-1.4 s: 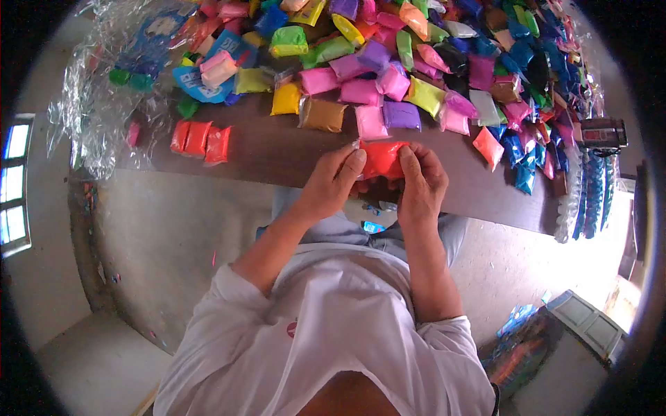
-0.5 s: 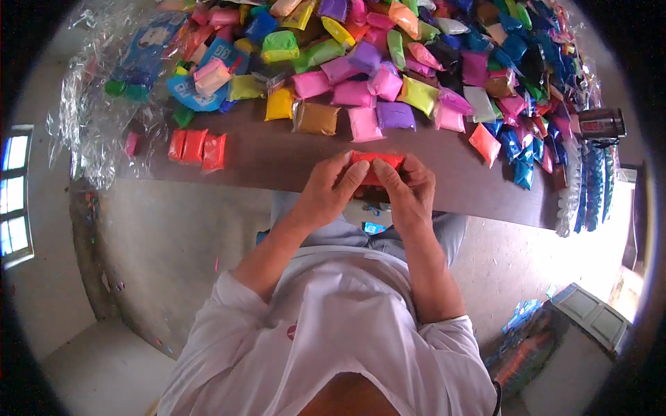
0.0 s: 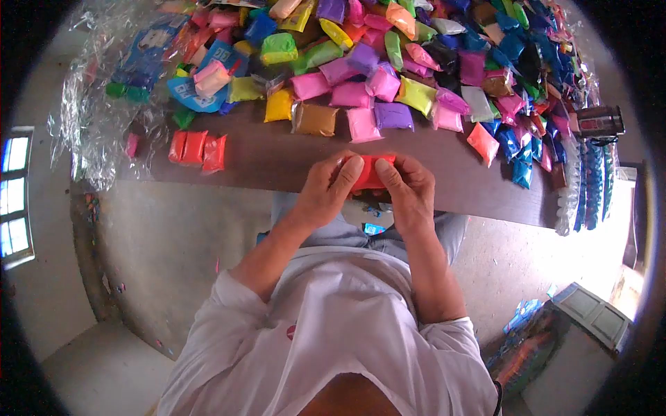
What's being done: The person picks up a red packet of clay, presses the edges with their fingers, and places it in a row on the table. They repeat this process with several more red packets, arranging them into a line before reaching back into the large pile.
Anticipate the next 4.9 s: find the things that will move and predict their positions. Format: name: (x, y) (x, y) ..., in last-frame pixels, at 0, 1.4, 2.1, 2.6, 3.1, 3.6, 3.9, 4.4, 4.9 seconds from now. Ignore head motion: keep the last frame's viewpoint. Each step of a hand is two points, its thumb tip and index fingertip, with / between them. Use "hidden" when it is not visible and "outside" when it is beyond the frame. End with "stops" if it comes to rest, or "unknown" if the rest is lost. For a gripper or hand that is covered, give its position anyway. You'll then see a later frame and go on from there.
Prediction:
red clay packet: (370, 172) (367, 160) (377, 147) (382, 157) (382, 165) (372, 175) stops
left hand: (360, 161)/(364, 169) (347, 145)/(355, 167) (365, 165)/(363, 180) (358, 164)/(353, 187) (356, 175)/(352, 194) (355, 162)/(348, 172) (360, 164)/(355, 170) (353, 162)/(356, 157) (362, 163)/(367, 159)
right hand: (381, 165)/(372, 163) (387, 177)/(383, 183) (401, 160)/(391, 162) (407, 171)/(398, 178) (403, 164)/(391, 163) (394, 166)/(386, 164) (402, 166)/(391, 163) (398, 160)/(383, 165) (391, 161)/(378, 161)

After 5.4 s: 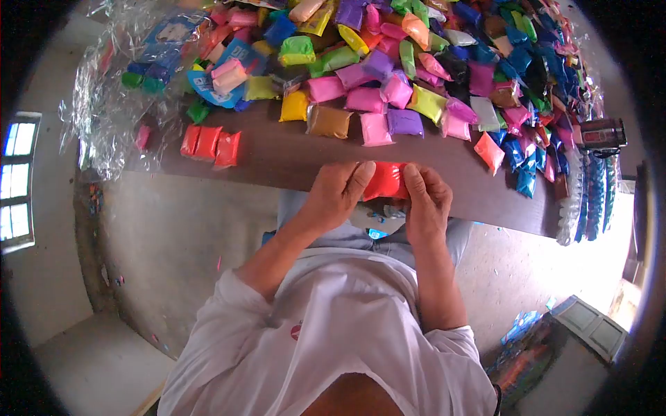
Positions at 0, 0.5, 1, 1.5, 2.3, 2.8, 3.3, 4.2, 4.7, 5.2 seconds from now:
red clay packet: (386, 180) (377, 176) (382, 178) (383, 177) (378, 181) (376, 190) (383, 191) (370, 191) (361, 183) (375, 186)
left hand: (374, 164)/(375, 161) (357, 155)/(363, 180) (354, 157)/(359, 181) (369, 161)/(365, 180) (373, 176)/(373, 180) (373, 178)/(374, 189) (371, 174)/(360, 190) (359, 176)/(349, 191) (345, 171)/(341, 180) (362, 176)/(357, 187)
right hand: (413, 168)/(402, 167) (384, 192)/(392, 169) (400, 172)/(399, 174) (408, 162)/(395, 160) (394, 170)/(381, 172) (388, 179)/(379, 177) (407, 169)/(397, 173) (401, 197)/(391, 211) (391, 191)/(386, 198) (398, 181)/(386, 182)

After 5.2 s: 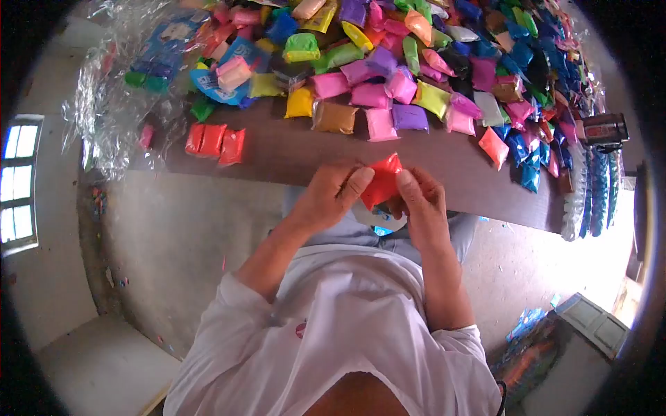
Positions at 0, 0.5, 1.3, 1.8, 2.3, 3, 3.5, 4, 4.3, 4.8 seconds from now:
red clay packet: (382, 181) (372, 154) (253, 148) (233, 140) (247, 138) stops
red clay packet: (374, 36) (374, 36) (374, 36) (374, 36) (374, 36) (374, 36) (374, 36) (395, 29) (423, 41) (380, 151)
left hand: (369, 170)/(364, 182) (347, 166)/(347, 181) (337, 209)/(333, 225) (353, 210)/(351, 209) (362, 214)/(354, 219) (371, 169)/(362, 181) (347, 131)/(341, 148) (346, 131)/(341, 147) (347, 132)/(336, 151) (375, 142)/(382, 154)
right hand: (404, 174)/(393, 177) (371, 151)/(376, 136) (250, 166)/(235, 136) (223, 163)/(208, 139) (337, 173)/(335, 168) (372, 149)/(359, 151) (391, 33)/(396, 38) (382, 26)/(395, 29) (445, 42)/(440, 46) (404, 156)/(404, 150)

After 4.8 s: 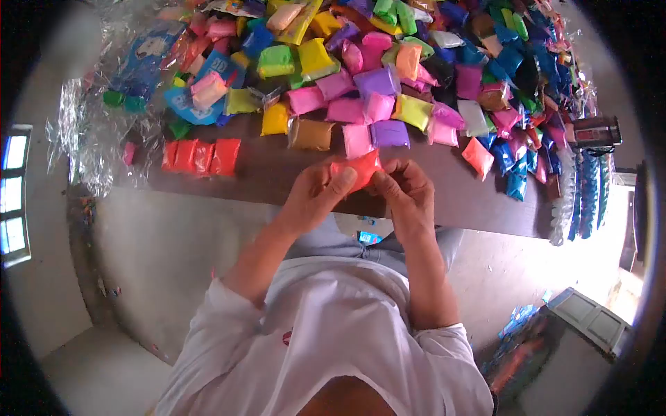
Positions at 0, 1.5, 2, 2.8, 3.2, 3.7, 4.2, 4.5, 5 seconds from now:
red clay packet: (357, 171) (360, 179) (356, 176) (369, 178) (368, 184) (363, 174) (358, 173) (354, 176) (354, 171)
left hand: (349, 165)/(358, 174) (344, 175)/(342, 178) (353, 174)/(347, 182) (367, 193)/(352, 181) (362, 184)/(350, 179) (360, 185)/(354, 175) (363, 186)/(357, 172) (361, 184)/(349, 176) (347, 167)/(345, 187)
right hand: (381, 176)/(381, 169) (409, 174)/(392, 174) (383, 187)/(371, 185) (379, 177)/(376, 174) (388, 175)/(391, 171) (372, 167)/(374, 168) (364, 168)/(369, 160) (372, 163)/(372, 169) (411, 155)/(400, 163)

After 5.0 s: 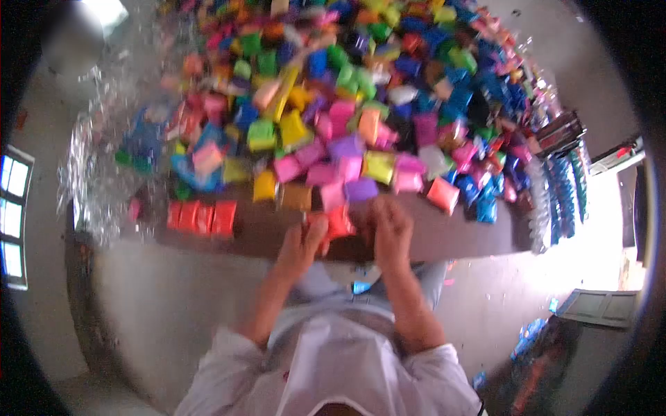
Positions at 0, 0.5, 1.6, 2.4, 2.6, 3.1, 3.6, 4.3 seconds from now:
red clay packet: (330, 224) (327, 222) (349, 232) (343, 228) (346, 226) (339, 224) (339, 223) (345, 218)
left hand: (324, 221)/(325, 238) (322, 222)/(327, 234) (328, 241)/(337, 227) (334, 236)/(334, 230) (339, 238)/(339, 226) (331, 231)/(332, 234) (324, 224)/(329, 241) (327, 223)/(330, 239)
right hand: (377, 204)/(369, 212) (350, 221)/(341, 223) (358, 241)/(354, 225) (360, 233)/(349, 217) (355, 228)/(348, 216) (359, 219)/(348, 207) (365, 216)/(349, 222) (345, 229)/(342, 225)

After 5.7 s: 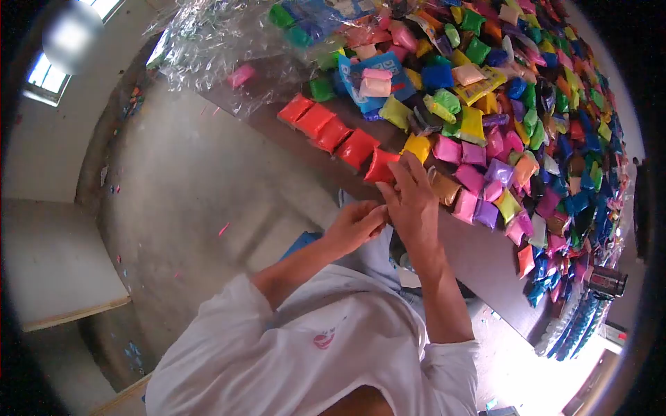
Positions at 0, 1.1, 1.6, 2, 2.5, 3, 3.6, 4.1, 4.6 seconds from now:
red clay packet: hidden (586, 138) (586, 138) (586, 138) (577, 130) (535, 206) (469, 239) stops
left hand: (384, 208)/(381, 226) (449, 215)/(433, 230) (456, 226)/(443, 231) (454, 234)/(447, 236) (450, 231)/(440, 232) (456, 218)/(448, 227) (460, 230)/(450, 227) (465, 221)/(447, 224) (464, 220)/(449, 226)
right hand: (386, 186)/(398, 166) (467, 233)/(474, 230) (485, 228)/(490, 225) (554, 189)/(556, 188) (575, 133)/(576, 140) (538, 225)/(531, 226) (474, 244)/(464, 245) (473, 241)/(462, 242) (461, 241)/(457, 233)

